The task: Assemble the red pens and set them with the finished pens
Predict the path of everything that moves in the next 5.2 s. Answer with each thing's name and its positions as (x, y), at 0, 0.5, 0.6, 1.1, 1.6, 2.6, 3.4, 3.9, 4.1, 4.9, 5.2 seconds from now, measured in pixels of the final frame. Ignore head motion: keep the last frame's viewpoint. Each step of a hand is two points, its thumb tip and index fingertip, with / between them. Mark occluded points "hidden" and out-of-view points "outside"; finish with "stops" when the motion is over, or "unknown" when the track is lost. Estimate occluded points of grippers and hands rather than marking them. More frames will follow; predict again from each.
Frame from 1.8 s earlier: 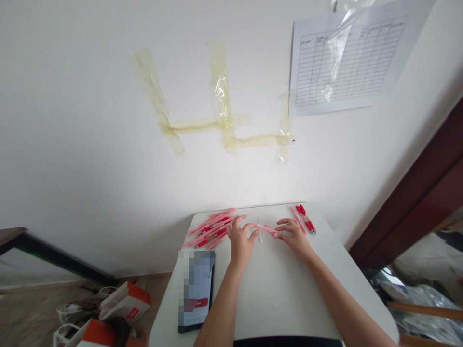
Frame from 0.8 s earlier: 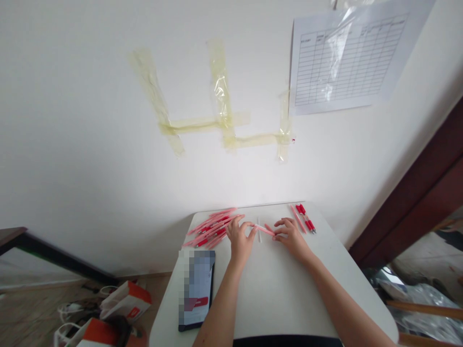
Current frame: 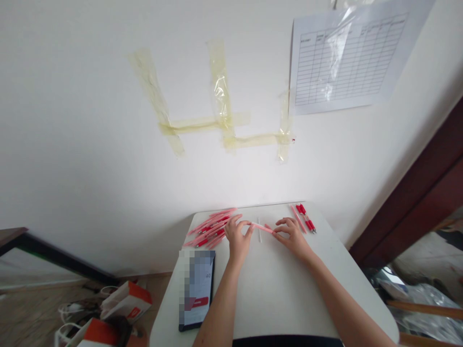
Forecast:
translucent pink pen barrel: (262, 227) (261, 227) (260, 228) (256, 227) (255, 226) (248, 238) (250, 244) stops
left hand: (252, 225)/(250, 225) (251, 224)/(250, 224) (250, 224)/(249, 224) (250, 225)/(249, 225) (248, 224)/(247, 223) (239, 230)/(236, 228) (244, 232)/(241, 230) (244, 232)/(242, 231) (244, 232)/(242, 230) (244, 232)/(242, 231) (244, 232)/(238, 228)
right hand: (274, 234)/(272, 234) (274, 234)/(274, 235) (274, 235)/(274, 236) (274, 235)/(274, 237) (274, 238)/(273, 240) (274, 236)/(274, 239) (278, 231)/(279, 234) (278, 231)/(279, 233) (279, 229)/(279, 231) (284, 228)/(283, 230) (284, 228)/(283, 230)

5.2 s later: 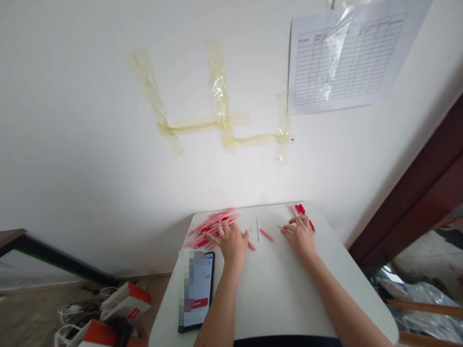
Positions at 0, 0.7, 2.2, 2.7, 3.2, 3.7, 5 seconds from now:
left hand: (243, 232)/(237, 228) (241, 231)/(240, 232) (249, 234)/(249, 226) (248, 234)/(252, 231) (248, 231)/(251, 231) (262, 249)/(255, 244) (260, 238)/(262, 238)
right hand: (284, 228)/(282, 230) (284, 228)/(283, 229) (300, 223)/(296, 218) (291, 224)/(288, 222) (289, 223)/(286, 222) (289, 224)/(286, 223) (272, 234)/(268, 233)

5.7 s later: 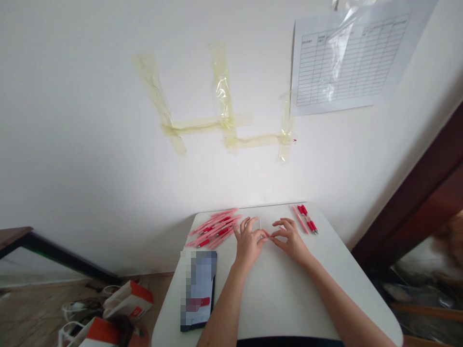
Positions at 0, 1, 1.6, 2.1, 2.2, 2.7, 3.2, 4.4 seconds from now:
thin white pen refill: (260, 227) (257, 230) (258, 226) (262, 226) (264, 227) (267, 228) (268, 230) (269, 232)
left hand: (265, 239)/(266, 237) (252, 238)/(253, 239) (252, 234)/(253, 235) (248, 230)/(252, 230) (249, 231)/(253, 232) (252, 232)/(254, 233) (252, 233)/(255, 234) (255, 233)/(258, 235)
right hand: (272, 237)/(271, 239) (281, 229)/(281, 231) (281, 229)/(281, 230) (287, 224)/(286, 224) (286, 224)/(286, 224) (285, 225)/(285, 224) (283, 226)/(283, 226) (280, 231)/(279, 231)

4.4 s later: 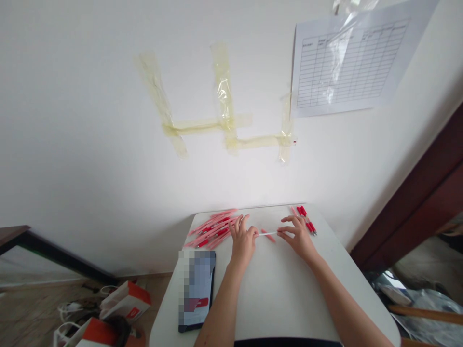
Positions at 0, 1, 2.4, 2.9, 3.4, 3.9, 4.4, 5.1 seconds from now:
short pink pen grip section: (268, 236) (270, 236) (257, 236) (258, 236) (258, 235) (261, 235) (270, 240) (280, 238)
thin white pen refill: (268, 233) (274, 224) (267, 233) (264, 235) (268, 234) (271, 227) (274, 225) (275, 218)
left hand: (254, 234)/(257, 236) (267, 240)/(267, 233) (255, 235)/(254, 239) (256, 234)/(255, 240) (257, 233)/(255, 238) (261, 233)/(258, 238) (271, 239)/(267, 243) (278, 241)/(278, 244)
right hand: (279, 232)/(278, 232) (286, 227)/(287, 229) (277, 238)/(279, 240) (273, 239)/(273, 240) (276, 237)/(277, 242) (278, 233)/(280, 237) (279, 230)/(281, 235) (281, 226)/(281, 229)

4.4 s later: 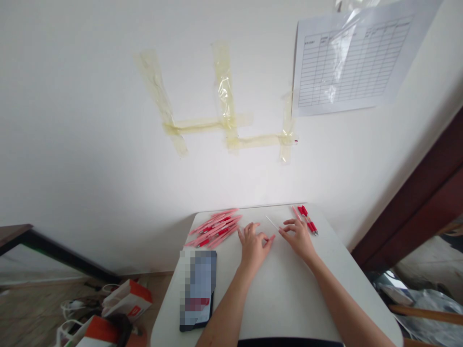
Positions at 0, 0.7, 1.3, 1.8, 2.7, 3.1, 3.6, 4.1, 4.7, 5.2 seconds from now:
short pink pen grip section: (271, 239) (281, 238) (281, 236) (279, 235) (278, 241) (274, 238) (267, 233) (260, 232) (264, 239) (276, 260)
thin white pen refill: (275, 225) (276, 218) (276, 215) (278, 215) (290, 218) (289, 219) (290, 222) (289, 218) (288, 218) (275, 220)
left hand: (272, 238)/(268, 242) (279, 241)/(278, 243) (278, 240)/(279, 242) (276, 236)/(277, 238) (277, 240)/(274, 244) (273, 237)/(270, 239) (266, 231)/(263, 233) (260, 231)/(256, 231) (258, 267)/(261, 258) (265, 247)/(265, 246)
right hand: (280, 229)/(282, 234) (282, 225)/(281, 228) (283, 224)/(282, 229) (283, 223)/(282, 230) (290, 229)/(285, 227) (294, 228)/(291, 224) (299, 229)/(298, 231) (295, 225)/(294, 227) (295, 224)/(294, 225) (283, 228)/(281, 229)

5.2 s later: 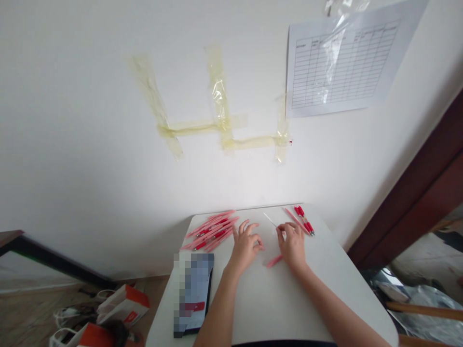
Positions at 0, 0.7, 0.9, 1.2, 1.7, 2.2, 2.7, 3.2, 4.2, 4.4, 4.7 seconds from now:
short pink pen grip section: (273, 261) (279, 258) (280, 256) (283, 253) (280, 248) (278, 246) (269, 247) (264, 247) stops
thin white pen refill: (271, 221) (277, 218) (280, 215) (289, 213) (292, 213) (292, 213) (292, 212) (289, 212) (280, 222) (281, 223) (279, 227)
left hand: (262, 249)/(262, 248) (281, 260)/(278, 258) (280, 256)/(276, 258) (284, 252)/(279, 261) (280, 246)/(277, 256) (278, 244)/(276, 252) (267, 245)/(267, 251) (263, 244)/(263, 250) (267, 245)/(266, 245) stops
right hand: (280, 229)/(278, 229) (284, 225)/(281, 226) (286, 223)/(285, 224) (295, 221)/(294, 221) (297, 221)/(295, 219) (297, 220)/(296, 219) (298, 220)/(296, 219) (295, 220)/(293, 217) (276, 229)/(277, 231) stops

